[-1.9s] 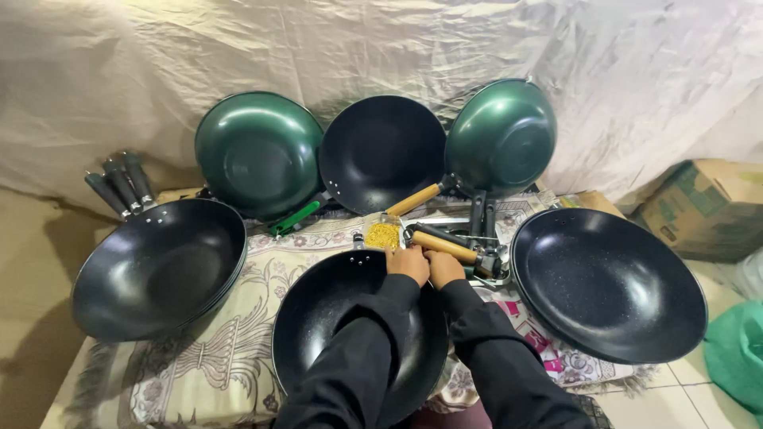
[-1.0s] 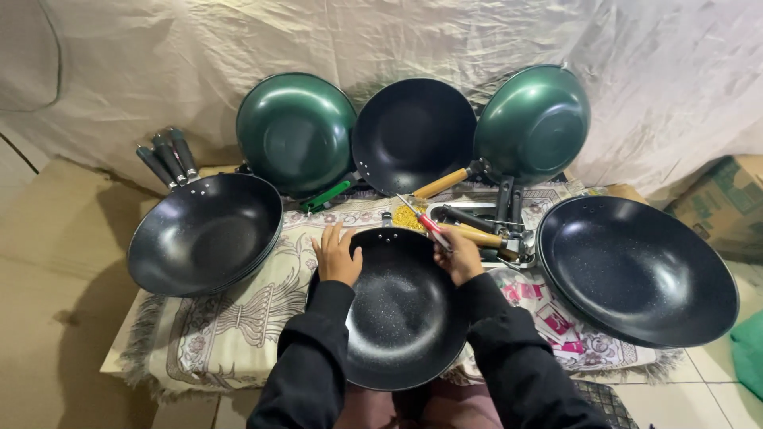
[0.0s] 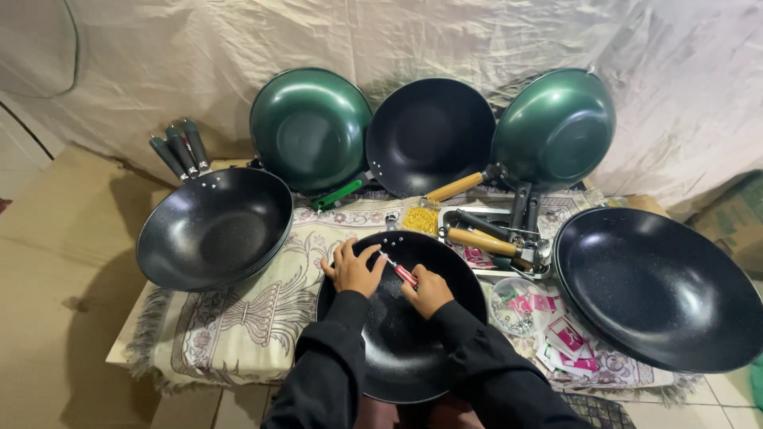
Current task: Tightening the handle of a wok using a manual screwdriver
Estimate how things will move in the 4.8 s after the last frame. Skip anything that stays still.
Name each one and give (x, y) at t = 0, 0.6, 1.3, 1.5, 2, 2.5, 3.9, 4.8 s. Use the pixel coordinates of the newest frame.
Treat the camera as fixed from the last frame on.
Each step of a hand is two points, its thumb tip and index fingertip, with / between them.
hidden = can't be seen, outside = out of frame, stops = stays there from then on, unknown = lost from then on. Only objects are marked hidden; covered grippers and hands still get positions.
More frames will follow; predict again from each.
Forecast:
red-handled screwdriver: (404, 274) (413, 254) (401, 279) (401, 279) (400, 280) stops
left hand: (384, 257)/(379, 248) (376, 259)/(364, 261) (381, 261)/(375, 268) (386, 261)/(380, 264) (388, 266)/(383, 268) (388, 266)/(383, 268) (393, 275)/(396, 283) (401, 280)/(397, 290)
right hand: (404, 284)/(414, 279) (418, 266)/(418, 274) (400, 291)/(411, 292) (400, 291)/(413, 290) (398, 291)/(412, 292) (399, 292)/(414, 292) (402, 274)/(396, 292) (403, 297)/(402, 291)

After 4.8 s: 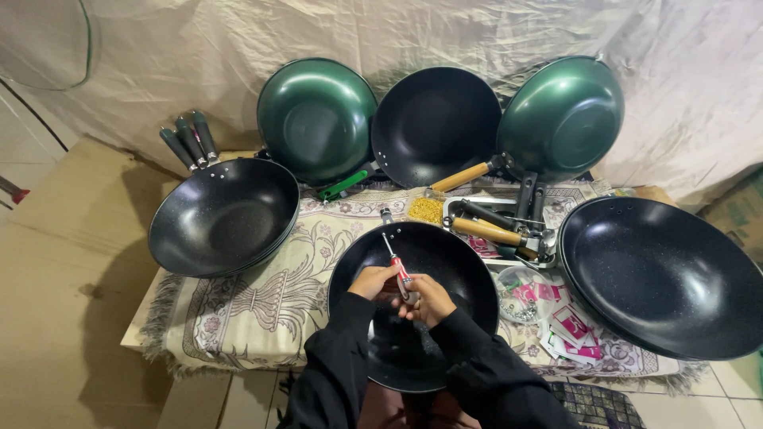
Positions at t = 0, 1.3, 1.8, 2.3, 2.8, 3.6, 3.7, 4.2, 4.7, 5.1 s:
left hand: (404, 267)/(401, 278) (401, 271)/(398, 280) (404, 271)/(397, 279) (404, 270)/(397, 282) (406, 267)/(401, 283) (404, 271)/(394, 285) stops

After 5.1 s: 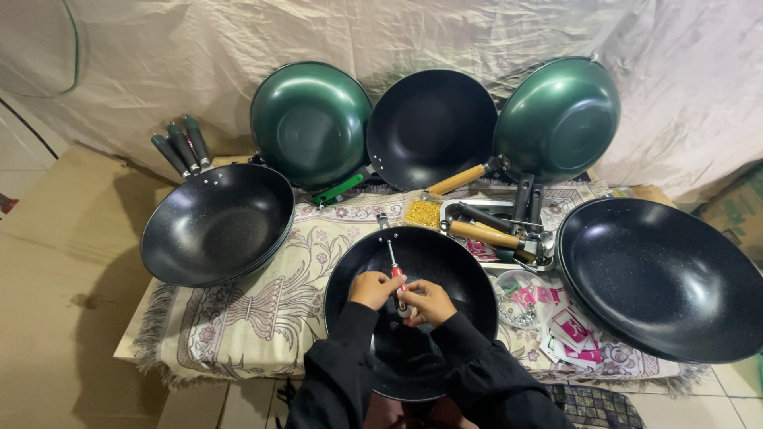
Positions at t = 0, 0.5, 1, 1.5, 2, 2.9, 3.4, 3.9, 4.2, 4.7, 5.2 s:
right hand: (400, 295)/(404, 292) (402, 293)/(406, 294) (403, 287)/(413, 269) (399, 296)/(410, 292) (403, 285)/(411, 296) (402, 290)/(413, 298) (405, 286)/(413, 298) (406, 285)/(411, 299) (402, 292)/(412, 297) (402, 293)/(410, 292) (402, 289)/(409, 288)

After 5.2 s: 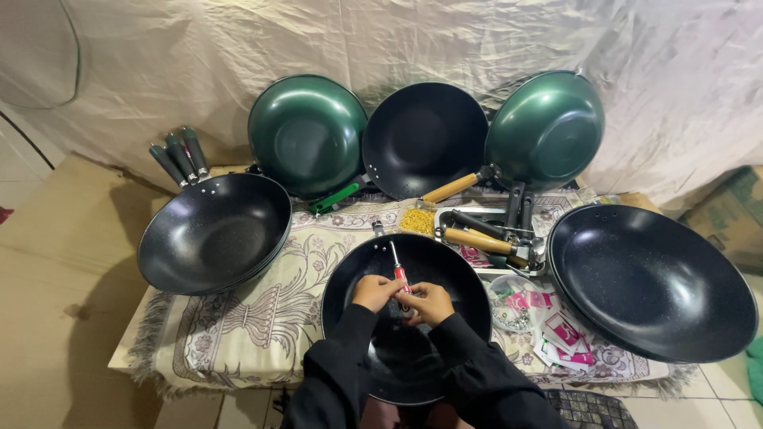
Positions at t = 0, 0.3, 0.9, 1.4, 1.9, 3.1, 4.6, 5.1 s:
right hand: (398, 297)/(406, 295) (399, 298)/(406, 294) (403, 288)/(404, 293) (403, 284)/(402, 290) (403, 284)/(403, 289) (407, 283)/(410, 293) stops

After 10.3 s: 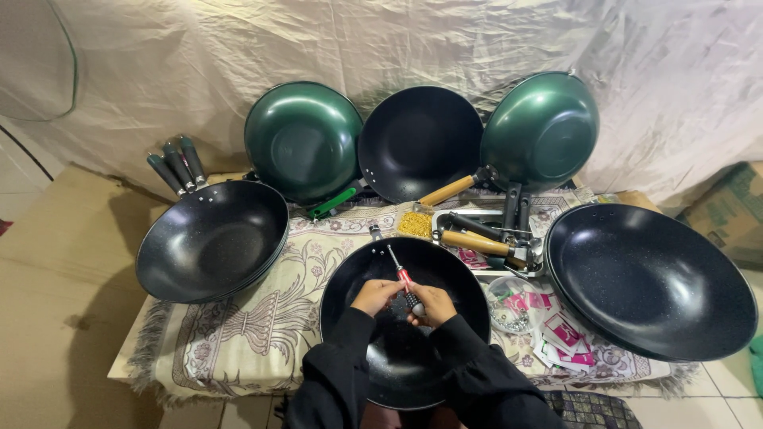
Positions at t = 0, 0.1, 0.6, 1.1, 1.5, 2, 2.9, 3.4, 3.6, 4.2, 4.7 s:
black wok with bare metal handle bracket: (404, 323) (404, 323) (404, 323) (404, 323) (404, 323) (391, 317) (374, 312) (370, 311) stops
red-handled screwdriver: (404, 278) (404, 277) (431, 260) (470, 239) (471, 250) stops
left hand: (405, 284)/(402, 288) (406, 283)/(403, 287) (431, 268)/(428, 270) (471, 249)/(464, 247) (470, 254)/(462, 259) (480, 296)/(474, 289) (447, 392)/(455, 393) (458, 374)/(467, 378) (467, 336)/(476, 335) (467, 215)/(475, 198) (464, 219)/(473, 206)
right hand: (409, 283)/(409, 295) (411, 280)/(410, 293) (430, 269)/(429, 282) (472, 251)/(480, 247) (473, 258)/(477, 250) (473, 249)/(478, 246) (457, 299)/(464, 294) (464, 296)/(463, 285) (481, 279)/(482, 273) (489, 224)/(488, 213) (478, 226)/(482, 212)

